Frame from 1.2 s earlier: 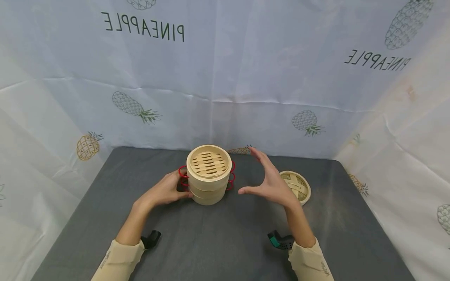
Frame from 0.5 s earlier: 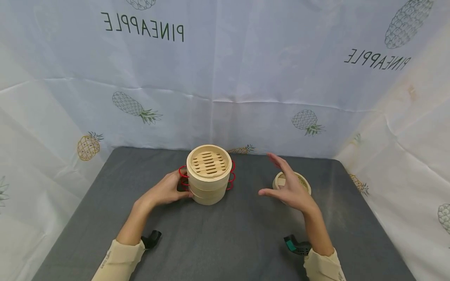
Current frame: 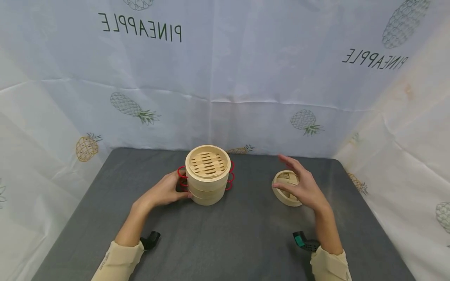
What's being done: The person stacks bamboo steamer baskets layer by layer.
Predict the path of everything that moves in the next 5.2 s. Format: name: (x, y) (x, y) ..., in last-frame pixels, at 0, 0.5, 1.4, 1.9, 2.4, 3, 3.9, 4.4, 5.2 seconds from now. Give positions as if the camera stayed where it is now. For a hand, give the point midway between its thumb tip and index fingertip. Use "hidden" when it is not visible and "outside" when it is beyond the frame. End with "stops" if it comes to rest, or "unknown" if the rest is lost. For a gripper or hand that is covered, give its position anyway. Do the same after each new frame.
woven bamboo steamer lid: (290, 187) (290, 187) (290, 187) (290, 186) (290, 186) (290, 186) (289, 185) (289, 183) (283, 170)
right hand: (278, 172) (287, 174) (293, 181) (293, 184) (293, 185) (293, 185) (293, 183) (293, 180) (289, 167)

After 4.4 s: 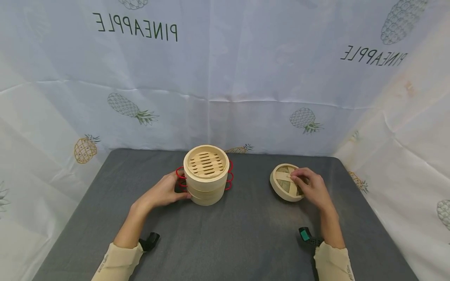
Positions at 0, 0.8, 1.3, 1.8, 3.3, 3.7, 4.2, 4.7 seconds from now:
woven bamboo steamer lid: (288, 182) (282, 169) (277, 164) (270, 162) (251, 155) (244, 154) (237, 154) (228, 155)
right hand: (293, 179) (288, 166) (284, 161) (277, 159) (255, 151) (248, 150) (240, 149) (231, 150)

